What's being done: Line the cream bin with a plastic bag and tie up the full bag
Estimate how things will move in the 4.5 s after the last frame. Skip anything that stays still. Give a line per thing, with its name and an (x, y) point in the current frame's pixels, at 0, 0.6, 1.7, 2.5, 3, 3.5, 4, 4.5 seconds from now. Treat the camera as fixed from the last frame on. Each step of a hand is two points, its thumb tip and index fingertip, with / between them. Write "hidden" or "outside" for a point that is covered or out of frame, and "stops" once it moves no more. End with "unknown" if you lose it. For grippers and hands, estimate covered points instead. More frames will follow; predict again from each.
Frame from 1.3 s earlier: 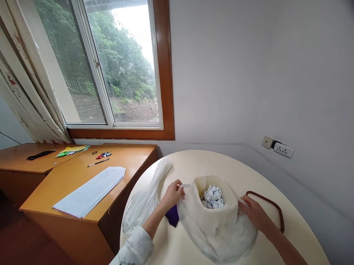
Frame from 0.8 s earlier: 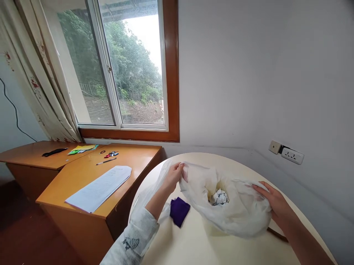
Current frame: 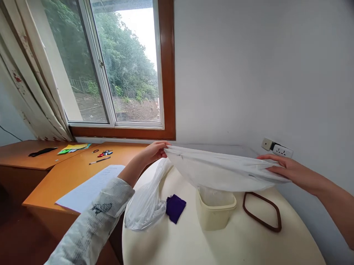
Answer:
white plastic bag filled with crumpled paper: (220, 173) (217, 171) (215, 164) (215, 165) (217, 166) (218, 166) (219, 168) (223, 159)
small cream plastic bin: (215, 211) (215, 211) (215, 211) (215, 211) (215, 211) (215, 211) (214, 199) (217, 197)
left hand: (169, 148)/(170, 147) (176, 140)/(176, 141) (220, 151)/(218, 143) (222, 139)/(219, 137) (214, 167)/(201, 143) (213, 184)/(202, 155) (211, 208)/(191, 167) (213, 198)/(192, 168)
right hand: (265, 166)/(257, 159) (256, 156)/(246, 153) (212, 130)/(209, 131) unknown

